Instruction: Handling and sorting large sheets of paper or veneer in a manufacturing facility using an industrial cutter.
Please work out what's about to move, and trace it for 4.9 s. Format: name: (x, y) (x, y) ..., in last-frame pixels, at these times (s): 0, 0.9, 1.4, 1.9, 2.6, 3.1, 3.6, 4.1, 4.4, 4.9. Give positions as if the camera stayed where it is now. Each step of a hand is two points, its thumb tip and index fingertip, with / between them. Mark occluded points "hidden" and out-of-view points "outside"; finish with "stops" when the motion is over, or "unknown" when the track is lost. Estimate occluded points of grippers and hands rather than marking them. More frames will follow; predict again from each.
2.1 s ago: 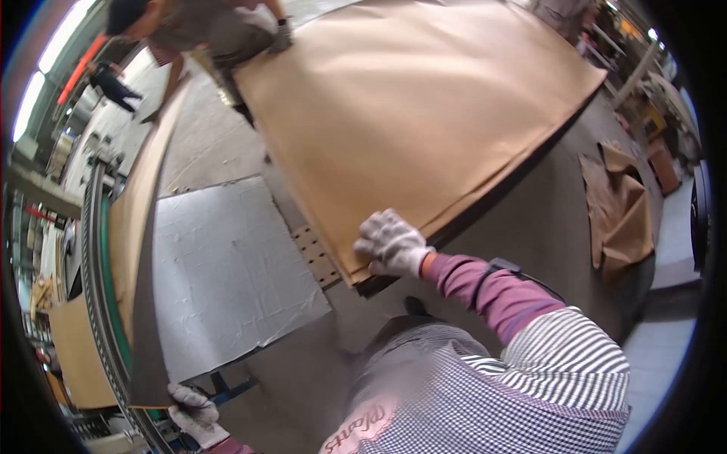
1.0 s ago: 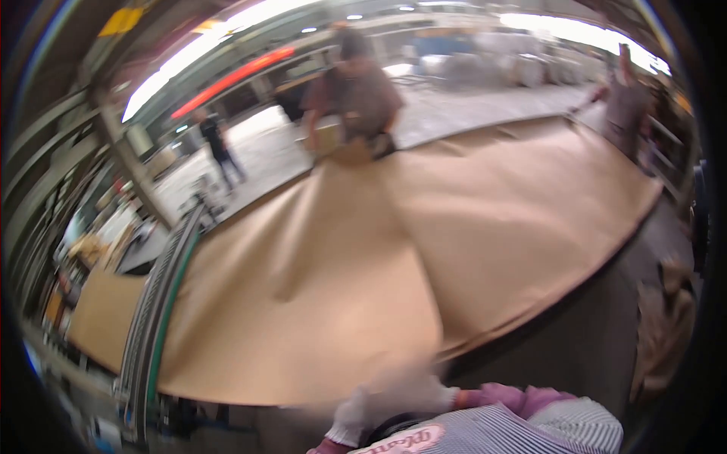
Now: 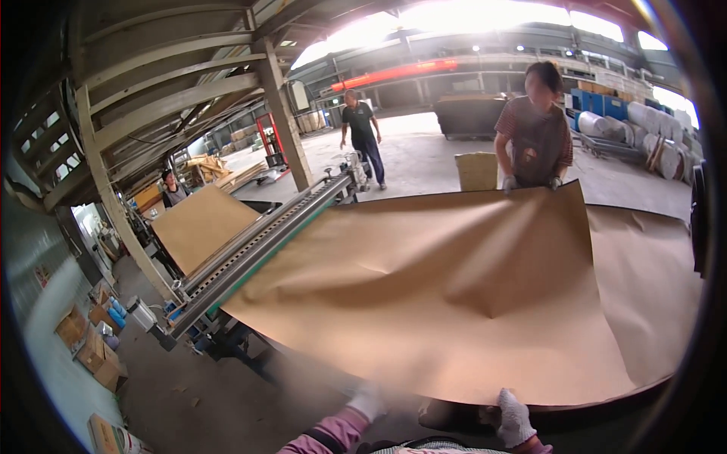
large brown sheet: (443, 289) (459, 290) (471, 284) (504, 289) (561, 307) (590, 313) (584, 301) stops
large brown sheet: hidden hidden hidden hidden (349, 262) (349, 262) (349, 262) (294, 301) (304, 294) (306, 276)
left hand: (383, 374)/(392, 373) (402, 376)/(406, 377) (329, 344)/(327, 343) (333, 341)/(333, 340) (432, 386)/(437, 383) (458, 390)/(459, 393) (315, 403)/(311, 410) (284, 345)/(285, 345) (273, 324)/(278, 324) (280, 341)/(288, 342)
right hand: (507, 390)/(492, 398) (440, 377)/(434, 381) (514, 362)/(505, 372) (528, 365)/(519, 374) (595, 402)/(586, 391) (598, 404)/(595, 407) (537, 446)/(533, 450) (366, 405)/(365, 411) (352, 354)/(353, 358) (346, 300)/(356, 284)

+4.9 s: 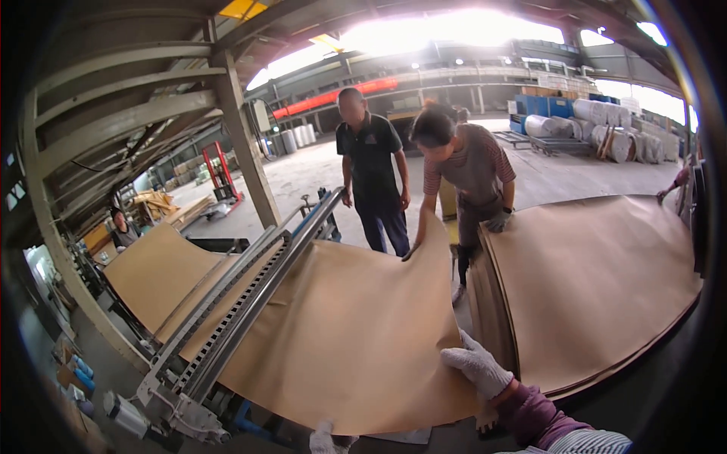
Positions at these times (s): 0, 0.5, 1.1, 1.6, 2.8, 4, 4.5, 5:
large brown sheet: (352, 335) (432, 324) (483, 322) (514, 313) (495, 321) (515, 317) (571, 307) (572, 298)
left hand: (327, 419)/(335, 416) (443, 410)/(448, 406) (534, 403)/(540, 408) (458, 413)/(461, 418) (514, 401)/(522, 405) (398, 402)/(394, 405) (489, 407)/(483, 408) (517, 399)/(520, 404)
right hand: (447, 354)/(440, 330) (555, 342)/(542, 330) (580, 385)/(563, 392) (632, 358)/(623, 364) (570, 393)/(559, 401) (621, 333)/(618, 337) (653, 348)/(645, 345) (601, 378)/(595, 382)

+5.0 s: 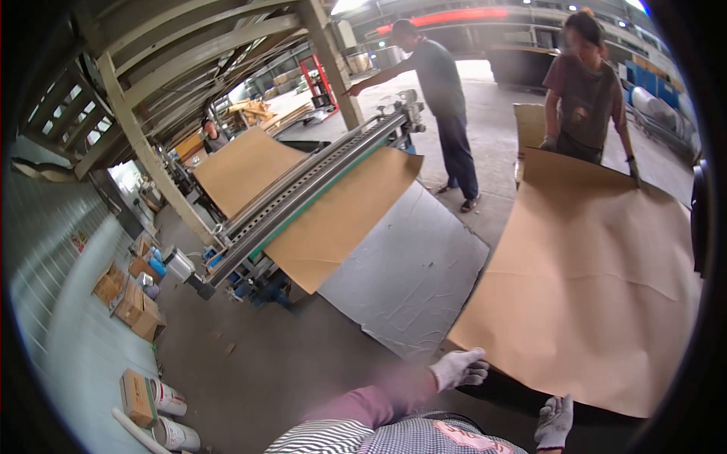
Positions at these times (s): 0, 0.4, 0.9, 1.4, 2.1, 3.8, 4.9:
large brown sheet: (585, 278) (548, 256) stops
large brown sheet: (341, 216) (341, 216) (303, 222) (286, 210) (364, 217) (450, 245) (472, 242)
left hand: (480, 351)/(482, 359) (365, 339)/(361, 343) (307, 287)/(307, 286) (304, 266)/(307, 264) (304, 271)/(309, 272) (409, 321)/(417, 324) (365, 287)/(364, 291)
right hand: (573, 395)/(566, 395) (541, 409)/(536, 410) (402, 368)/(400, 371) (396, 297)/(393, 301) (422, 240)/(430, 217) (629, 374)/(622, 367) (624, 338)/(619, 341)

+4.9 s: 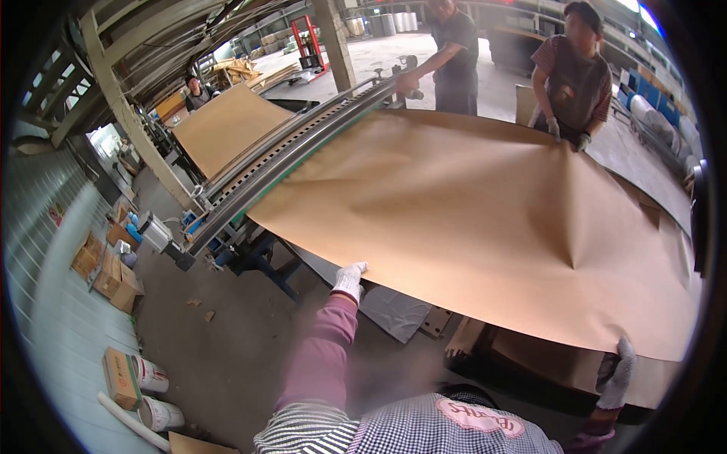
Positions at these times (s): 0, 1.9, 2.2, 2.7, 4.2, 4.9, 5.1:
large brown sheet: (488, 221) (616, 302) (581, 271) (612, 236) stops
large brown sheet: hidden (351, 178) (351, 178) (315, 195) (409, 201) (436, 208) (436, 210)
left hand: (364, 259)/(361, 262) (442, 321)/(442, 320) (470, 338)/(468, 343) (302, 266)/(286, 268) (367, 279)/(380, 284) (459, 316)/(470, 326) (459, 323)/(467, 336)
right hand: (622, 338)/(617, 340) (604, 410)/(601, 407) (593, 397)/(588, 407) (429, 403)/(430, 402) (550, 298)/(548, 284) (483, 329)/(464, 332) (519, 333)/(506, 339)

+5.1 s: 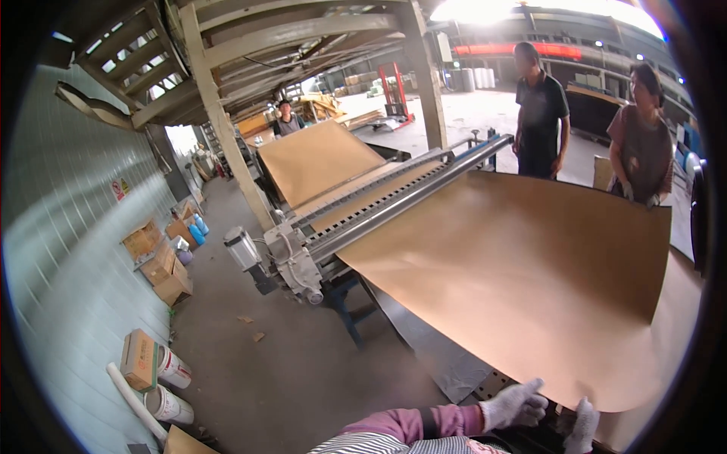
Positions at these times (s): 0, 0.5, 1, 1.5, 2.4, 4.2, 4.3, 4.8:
large brown sheet: (528, 278) (543, 271) (591, 295) (610, 309) (608, 304) (636, 337) stops
large brown sheet: hidden hidden hidden hidden hidden (425, 244) (425, 244) (412, 252)
left hand: (538, 383)/(541, 395) (505, 354)/(509, 360) (491, 347)/(494, 345) (487, 359)/(490, 356) (476, 338)/(473, 337) (483, 399)/(479, 405) (440, 391)/(438, 395) (376, 303)/(373, 304)

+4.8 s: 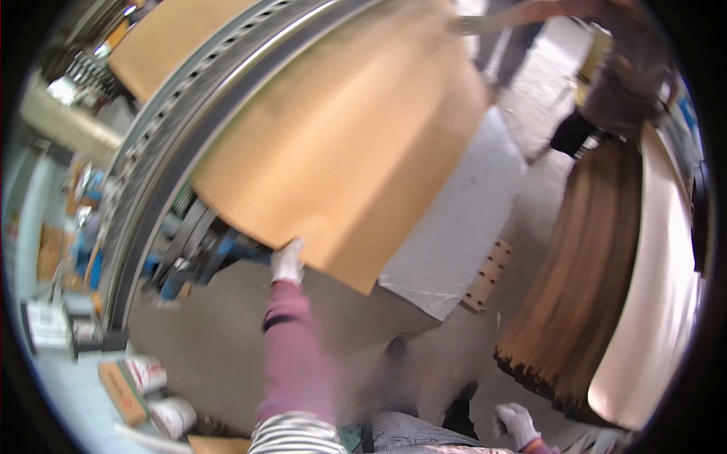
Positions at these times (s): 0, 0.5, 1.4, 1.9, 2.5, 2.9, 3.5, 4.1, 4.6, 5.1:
large brown sheet: (346, 148) (473, 139) hidden (668, 328) (672, 321) (668, 303) (663, 300) hidden hidden (672, 340)
left hand: (300, 240)/(296, 237) (352, 309)/(359, 318) (547, 422)/(550, 418) (584, 437)/(585, 441) (546, 399)/(540, 403) (587, 407)/(584, 413) (545, 378)/(540, 359) (510, 352)/(488, 336) (498, 321)/(477, 310) (518, 362)/(505, 349)
right hand: (501, 410)/(493, 417) (493, 341)/(483, 336) unknown

